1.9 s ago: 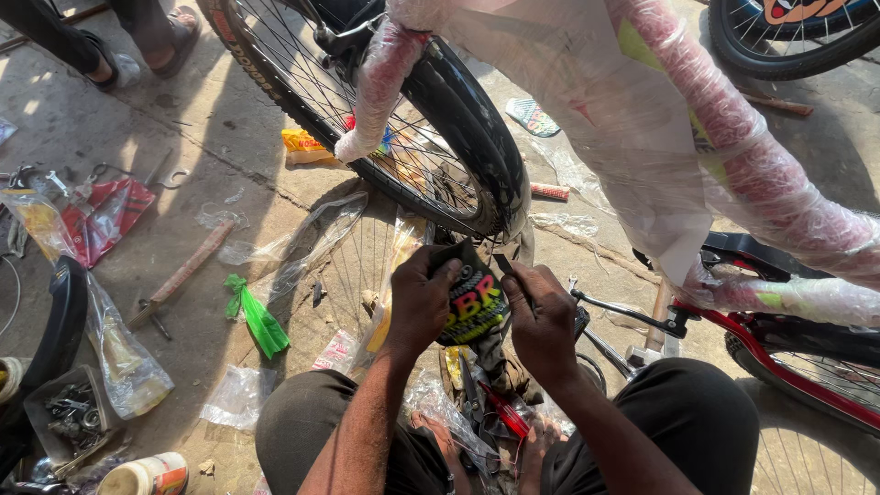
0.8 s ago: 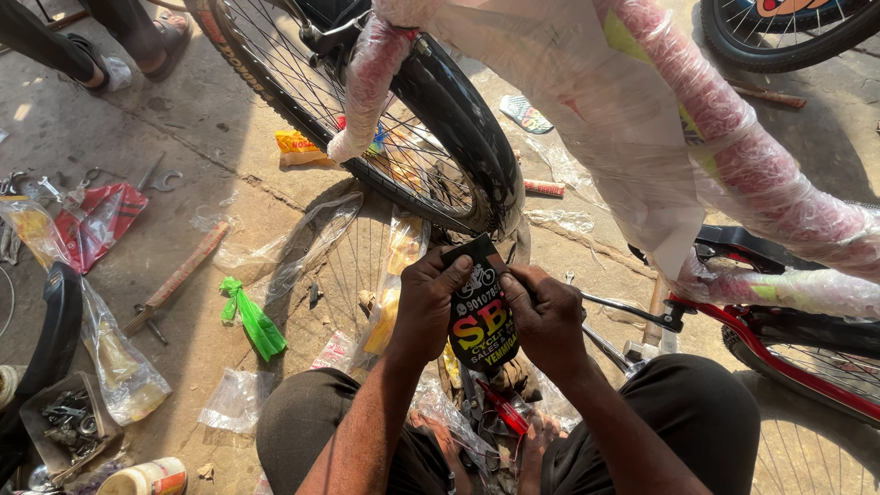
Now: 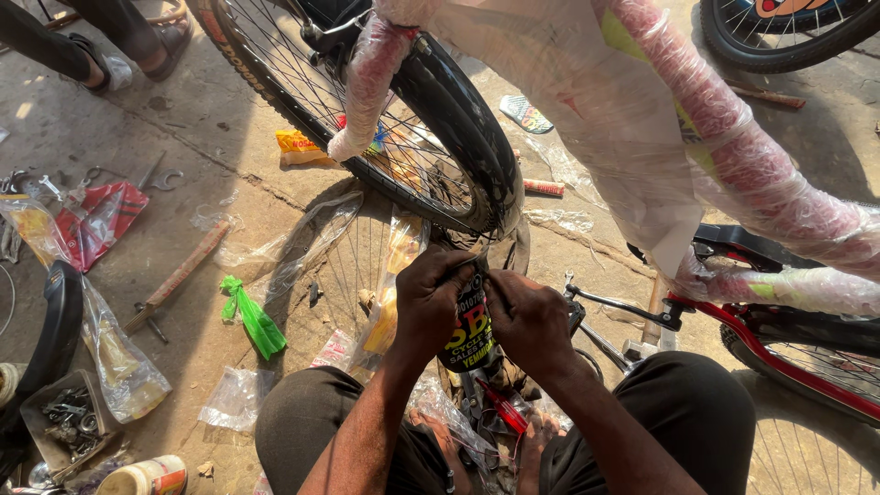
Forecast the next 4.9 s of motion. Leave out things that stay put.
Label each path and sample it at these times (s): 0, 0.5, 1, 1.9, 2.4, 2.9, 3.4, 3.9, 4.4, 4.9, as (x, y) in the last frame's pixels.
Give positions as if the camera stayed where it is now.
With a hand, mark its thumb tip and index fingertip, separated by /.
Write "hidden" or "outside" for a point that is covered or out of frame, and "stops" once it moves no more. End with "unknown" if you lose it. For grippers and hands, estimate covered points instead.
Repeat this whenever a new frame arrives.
black printed mud flap: (469, 319) (475, 296) (445, 326) (451, 342) (471, 339) (474, 351) (470, 358) (477, 359) (495, 350) (511, 332)
thin metal strip: (484, 264) (498, 261) (478, 277) (509, 263) hidden hidden hidden hidden hidden hidden
left hand: (468, 269)/(475, 260) (476, 283)/(490, 263) (474, 288)/(473, 282) (487, 290)/(479, 288) (499, 272)/(505, 274) (491, 264)/(497, 270) (494, 268)/(498, 279) (485, 260)/(491, 272) (477, 257)/(485, 274) (502, 315)/(488, 326)
right hand: (487, 287)/(486, 278) (496, 277)/(488, 285) (502, 297)/(487, 293) (503, 292)/(505, 289) (530, 289)/(517, 279) (520, 292)/(504, 290) (509, 305)/(503, 315) (515, 303)/(508, 308) (521, 303)/(511, 292) (525, 306)/(527, 301)

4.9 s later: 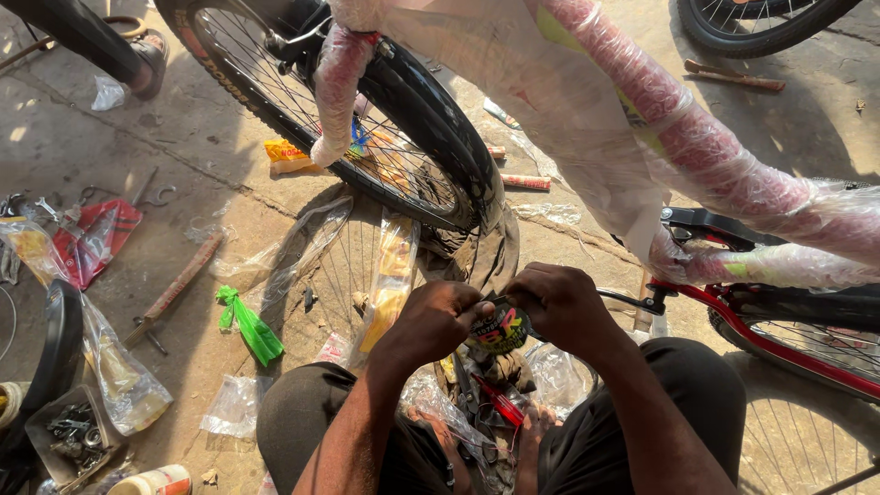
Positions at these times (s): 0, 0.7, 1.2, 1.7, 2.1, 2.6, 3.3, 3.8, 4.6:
black printed mud flap: (499, 325) (526, 313) (525, 316) (515, 321) (520, 321) (500, 320) (495, 323) (446, 327) (433, 324)
thin metal strip: hidden (518, 257) (509, 271) (498, 250) (484, 298) (494, 260) hidden hidden (464, 264)
dirty brown rag: (500, 366) (500, 366) (500, 366) (500, 366) (500, 366) (500, 366) (500, 366) (489, 352) (409, 349)
left hand: (490, 308)/(478, 320) (498, 273)/(503, 295) (496, 273)/(502, 293) (493, 269)/(504, 283) (485, 259)/(498, 287) (490, 271)/(495, 279) (486, 271)/(489, 269) (466, 272)/(451, 275) (452, 267)/(445, 264)
right hand: (512, 298)/(514, 293) (532, 256)/(528, 250) (530, 248)/(523, 245) (515, 258)/(508, 255) (517, 251)/(511, 247) (513, 262)/(515, 237) (502, 262)/(504, 249) (482, 304)/(479, 303) (416, 321)/(409, 320)

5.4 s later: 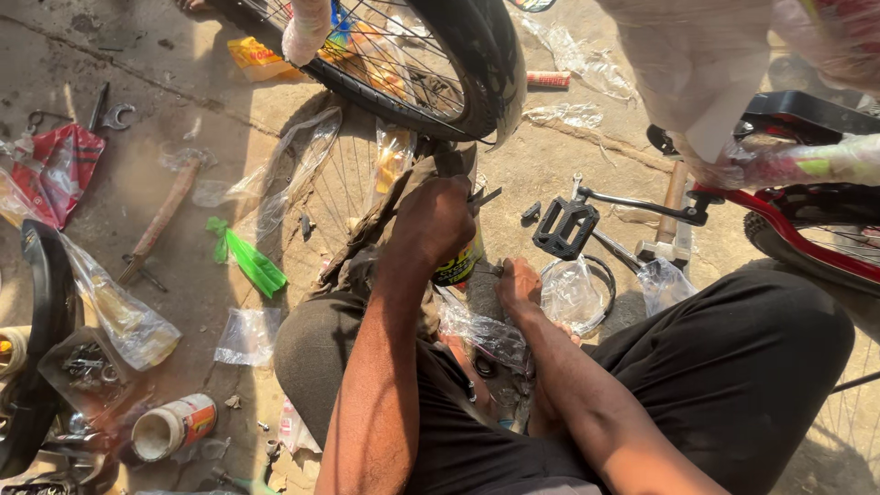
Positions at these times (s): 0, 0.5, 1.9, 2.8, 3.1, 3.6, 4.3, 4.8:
black printed mud flap: (455, 256) (455, 262) (453, 228) (468, 239) (478, 244) (472, 249) (479, 270) (493, 285)
thin metal strip: (487, 198) (484, 199) hidden (481, 162) (499, 170) (503, 178) hidden hidden
thin metal strip: hidden hidden hidden (528, 174) (507, 186) (497, 197) (509, 209) (521, 212)
left hand: (461, 207)/(462, 203) (461, 208)/(459, 204) (433, 193)/(436, 167) (452, 161)/(459, 172) (466, 171)/(471, 185) (473, 179)/(472, 190) (495, 202)/(493, 209) (506, 204)/(506, 216)
right hand: (502, 277)/(503, 269) (495, 269)/(490, 274) (505, 274)/(500, 271) (529, 210)/(519, 204) (536, 202)/(528, 186) (514, 211)/(519, 196) (519, 218)/(519, 213) (526, 224)/(522, 215)

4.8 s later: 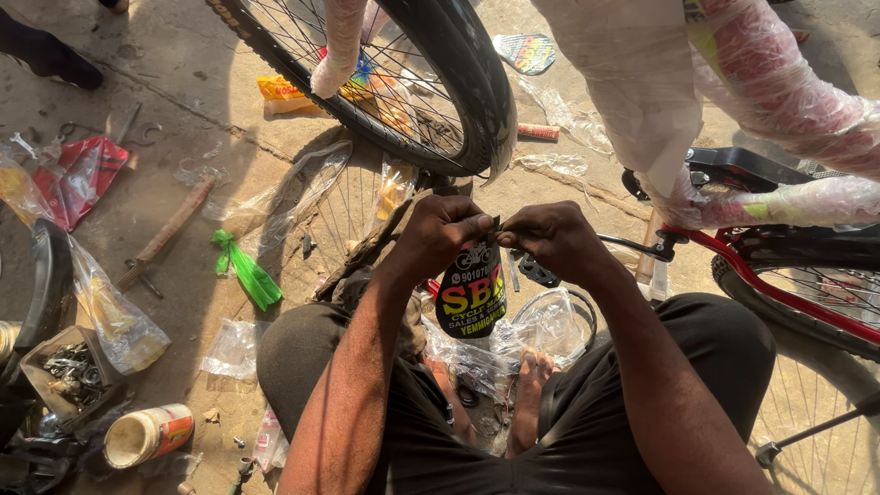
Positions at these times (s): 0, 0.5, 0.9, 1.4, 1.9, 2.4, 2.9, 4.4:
black printed mud flap: (470, 293) (483, 294) (490, 276) (482, 278) (478, 277) (488, 270) (518, 257) (521, 255)
thin metal strip: (499, 231) (506, 230) (517, 214) (507, 216) (499, 219) (501, 214) hidden hidden
left hand: (487, 222)/(486, 234) (500, 226)/(495, 239) (491, 207)/(496, 221) (482, 209)/(487, 221) (477, 208)/(482, 213) (474, 184)/(493, 204) (506, 229)/(495, 247) (510, 213)/(499, 239)
right hand: (502, 242)/(500, 234) (514, 238)/(512, 230) (549, 201)/(552, 177) (533, 206)/(533, 181) (518, 215)/(519, 190) (528, 206)/(531, 183) (533, 203)/(541, 186) (526, 202)/(530, 175)

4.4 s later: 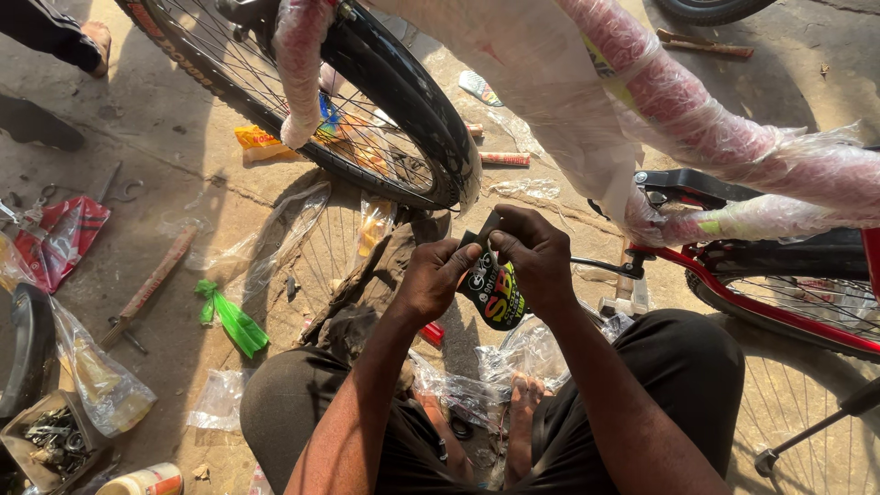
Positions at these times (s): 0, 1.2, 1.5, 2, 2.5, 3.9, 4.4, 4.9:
black printed mud flap: (494, 286) (496, 277) (490, 278) (495, 307) (485, 299) (459, 223) (460, 226) (438, 285)
thin metal strip: hidden hidden hidden (483, 248) (491, 240) (470, 193) (447, 223) (424, 251)
bicycle front wheel with black mudguard: (314, 83) (314, 83) (314, 83) (314, 83) (314, 83) (314, 83) (305, 65) (327, 87)
left hand: (480, 247)/(473, 271) (487, 249)/(488, 261) (483, 246)/(481, 261) (463, 237)/(480, 264) (472, 253)/(478, 257) (438, 160)/(437, 176) (432, 159)/(446, 175) (373, 180)/(394, 182)
right hand: (494, 235)/(497, 207) (495, 225)/(502, 207) (487, 228)/(493, 210) (501, 229)/(491, 230) (520, 220)/(501, 213) (482, 197)/(481, 195) (474, 200)/(469, 199) (438, 259)/(434, 254)

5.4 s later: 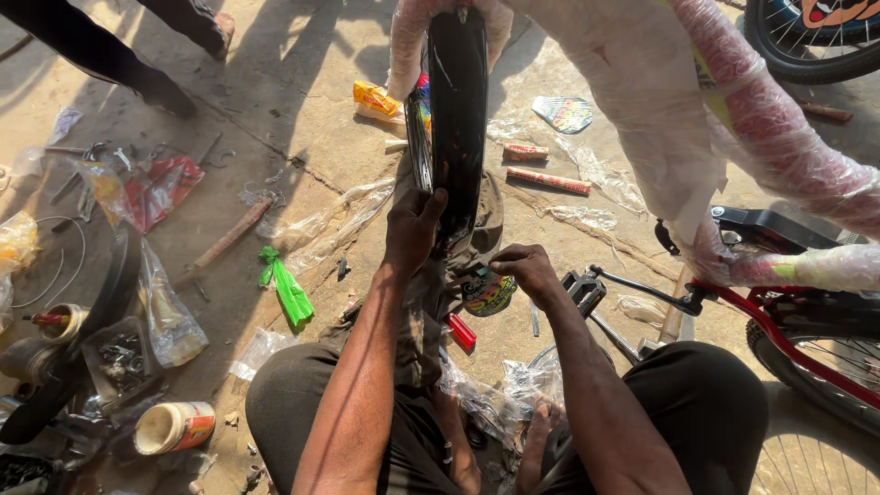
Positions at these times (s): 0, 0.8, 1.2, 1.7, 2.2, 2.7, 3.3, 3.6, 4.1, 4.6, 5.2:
black printed mud flap: (487, 290) (460, 294) (446, 268) (445, 260) (443, 261) (444, 261) (443, 260) (445, 261) (437, 260) stops
thin metal strip: (475, 259) (461, 272) (447, 254) (448, 248) stops
bicycle front wheel with black mudguard: (443, 110) (448, 130) stops
left hand: (442, 194)/(436, 210) (378, 260)/(371, 249) (431, 265)/(423, 249) (424, 250)/(424, 247) (425, 250)/(426, 242) (427, 252)/(428, 243) (428, 247)/(420, 242) (430, 248)/(427, 240) (450, 254)/(427, 232) stops
right hand: (494, 267)/(490, 264) (491, 268)/(488, 261) (482, 261)/(478, 252) (482, 251)/(480, 244) (476, 248)/(474, 241) (479, 244)/(478, 239) (475, 240)/(480, 237) (476, 241)/(478, 234) stops

